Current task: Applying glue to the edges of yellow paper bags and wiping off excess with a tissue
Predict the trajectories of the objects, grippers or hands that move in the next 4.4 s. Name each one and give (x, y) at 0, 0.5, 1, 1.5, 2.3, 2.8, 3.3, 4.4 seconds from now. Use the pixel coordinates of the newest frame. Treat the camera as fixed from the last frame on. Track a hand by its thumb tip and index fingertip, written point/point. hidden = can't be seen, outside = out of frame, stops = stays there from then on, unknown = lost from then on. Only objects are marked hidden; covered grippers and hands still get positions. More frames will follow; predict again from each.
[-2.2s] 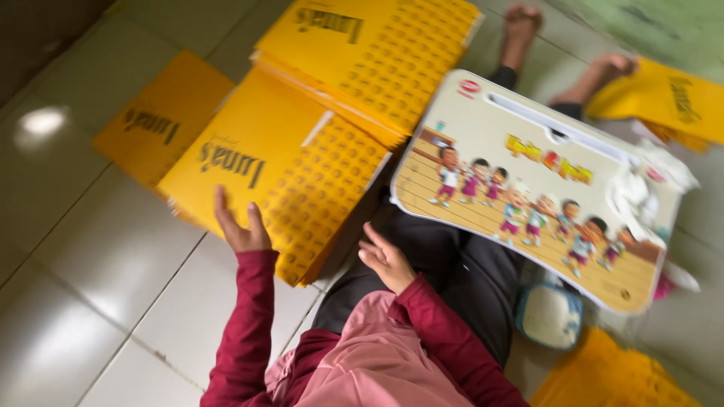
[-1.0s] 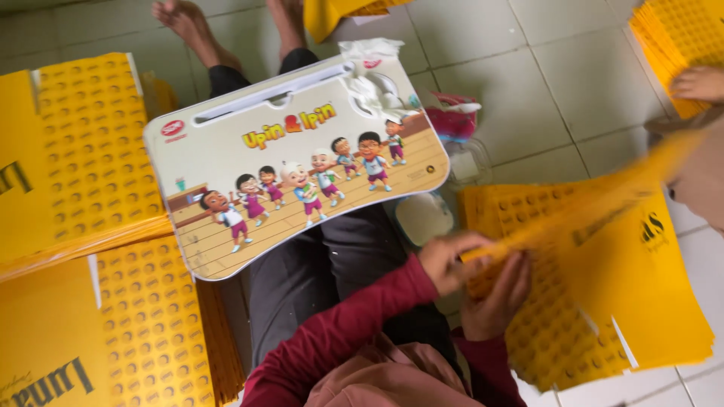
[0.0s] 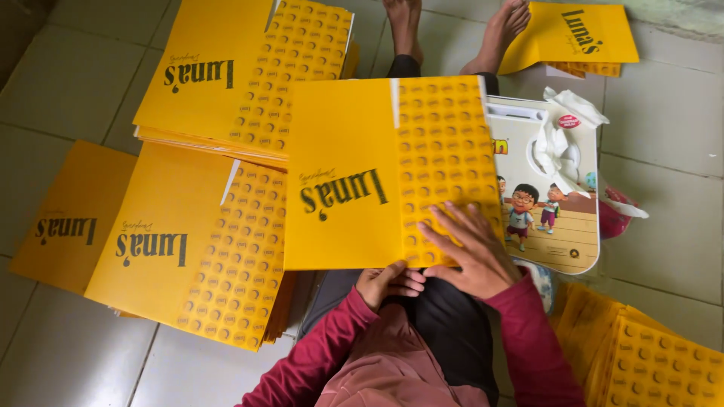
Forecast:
yellow Luna's paper bag: (394, 172) (419, 160) (424, 166) (420, 165) (424, 163) (425, 163) (429, 162) (424, 165)
left hand: (404, 261)/(417, 269) (389, 265)/(398, 261) (380, 229)/(394, 217) (375, 268)/(392, 258) (395, 235)/(402, 227) (394, 235)/(403, 229) (396, 235)/(404, 229) (387, 245)/(395, 240)
right hand: (428, 263)/(423, 226) (431, 263)/(429, 238) (460, 262)/(456, 239) (472, 267)/(472, 245) (585, 287)/(595, 272) (572, 279)/(570, 278) (592, 272)/(588, 269) (579, 292)/(569, 293)

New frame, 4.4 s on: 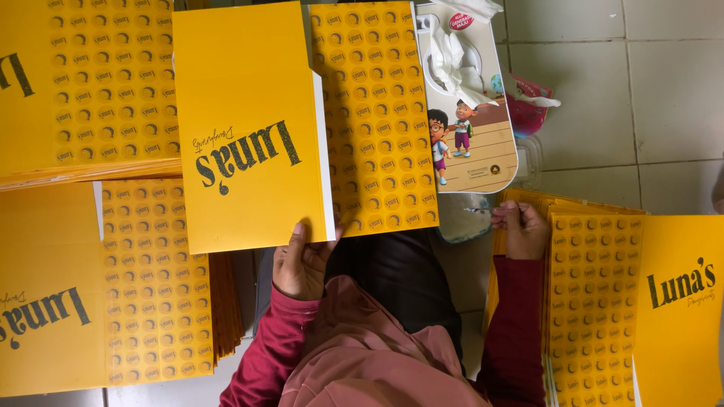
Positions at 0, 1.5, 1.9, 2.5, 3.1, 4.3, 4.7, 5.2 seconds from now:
thin glue applicator stick: (486, 210) (327, 178) (332, 208) (329, 165) (322, 129) (316, 120) (313, 71) (310, 85)
left hand: (300, 228)/(309, 219) (321, 225)/(332, 227) (322, 229)/(333, 230) (323, 230)/(335, 233) (318, 228)/(330, 229) stops
right hand: (510, 202)/(502, 206) (348, 168)/(341, 177) (349, 200)/(341, 209) (352, 151)/(344, 159) (338, 112)/(337, 125) (323, 94)/(326, 110) (321, 42)/(321, 57) (321, 67)/(320, 80)

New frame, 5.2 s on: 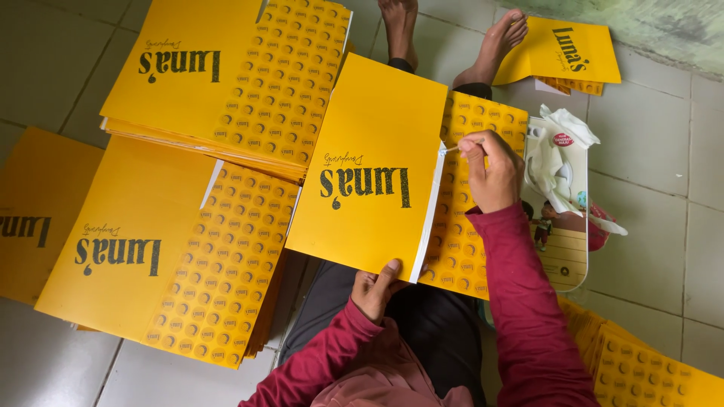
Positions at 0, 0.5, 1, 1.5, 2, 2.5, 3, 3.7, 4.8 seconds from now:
thin glue applicator stick: (454, 148) (445, 192) (435, 240) (424, 285) (440, 241) (429, 265) (446, 195) (470, 117) (450, 274)
left hand: (390, 266)/(397, 264) (394, 264)/(401, 262) (391, 261)/(399, 260) (397, 261)/(391, 285) (392, 260)/(401, 265) (393, 261)/(401, 265) (391, 268)/(399, 266) (393, 267)/(399, 257) (405, 242)/(401, 250)
right hand: (470, 138)/(462, 147) (458, 183)/(451, 192) (448, 235)/(440, 245) (434, 283)/(430, 288) (463, 240)/(449, 246) (451, 259)/(439, 267) (467, 184)/(459, 193) (497, 100)/(487, 108) (466, 294)/(465, 295)

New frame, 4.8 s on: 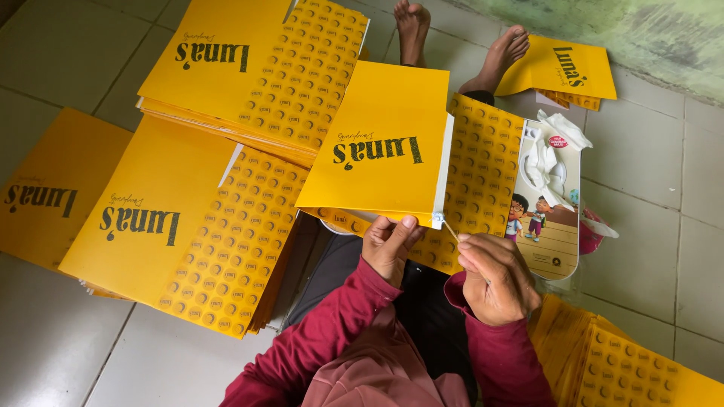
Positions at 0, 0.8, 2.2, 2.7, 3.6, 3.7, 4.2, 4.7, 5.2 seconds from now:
yellow Luna's paper bag: (413, 164) (412, 163) (433, 170) (418, 172) (424, 165) (425, 166) (423, 164) (420, 168) (418, 168)
thin glue applicator stick: (450, 230) (450, 229) (641, 307) hidden hidden hidden hidden hidden hidden
crumpled white tissue: (567, 128) (567, 128) (567, 128) (567, 128) (567, 128) (571, 130) (657, 126) (484, 123) (465, 122)
left hand: (410, 220)/(406, 228) (412, 219)/(406, 227) (369, 258)/(387, 224) (374, 253)/(381, 238) (390, 224)/(392, 220) stops
right hand: (463, 247)/(463, 247) (456, 252)/(459, 252) (642, 334)/(638, 326) (549, 293)/(549, 290) (571, 161)/(571, 164) (590, 143)/(590, 146) (652, 131)/(665, 136) (482, 127)/(477, 121) (458, 119)/(455, 119)

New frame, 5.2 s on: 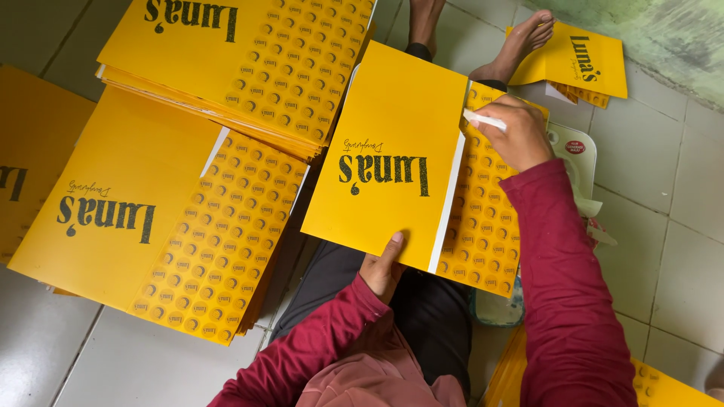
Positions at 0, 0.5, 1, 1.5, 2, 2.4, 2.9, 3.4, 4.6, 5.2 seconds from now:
yellow Luna's paper bag: (428, 168) (426, 169) (426, 169) (425, 168) (424, 169) (424, 169) (424, 169) (424, 170) (436, 173) (440, 178)
crumpled white tissue: (482, 120) (465, 133) (463, 140) (462, 150) (460, 168) (460, 181) (453, 211) (440, 272) (583, 163) (583, 163)
left hand: (395, 230)/(399, 223) (394, 230)/(398, 222) (395, 233)/(401, 225) (397, 230)/(404, 222) (396, 227)/(404, 218) (397, 229)/(405, 220) (397, 228)/(404, 218) (397, 231)/(401, 219) (399, 244)/(401, 238) (410, 247)/(404, 263)
right hand: (478, 118)/(475, 117) (469, 138)/(455, 138) (468, 145)/(455, 147) (466, 157)/(453, 160) (465, 174)/(450, 177) (462, 188)/(448, 191) (458, 220)/(441, 223) (452, 279)/(433, 282) (436, 292)/(428, 276) (455, 284)/(454, 279)

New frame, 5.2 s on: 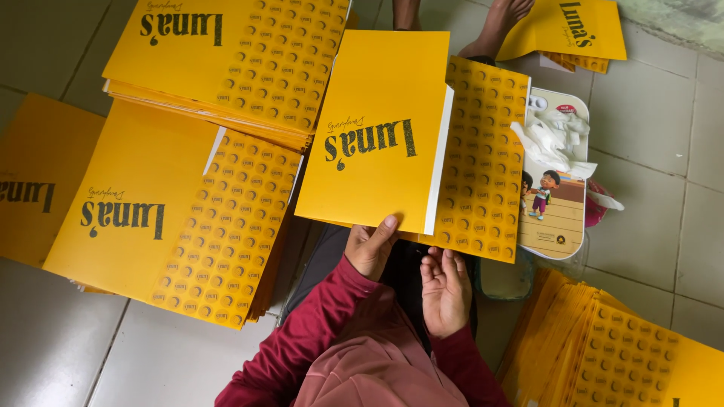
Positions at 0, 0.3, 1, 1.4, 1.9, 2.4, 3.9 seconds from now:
yellow Luna's paper bag: (416, 149) (412, 143) (411, 135) (408, 136) (408, 136) (418, 137) (417, 136)
left hand: (395, 219)/(390, 235) (392, 215)/(393, 207) (396, 212)/(395, 199) (398, 214)/(396, 203) (401, 213)/(398, 205) (404, 215)/(400, 203) (409, 230)/(416, 230)
right hand: (446, 255)/(445, 250) (453, 252)/(452, 243) (458, 239)/(474, 216) (455, 236)/(471, 212) (448, 234)/(431, 236) (423, 222)/(421, 223) (431, 224)/(427, 228)

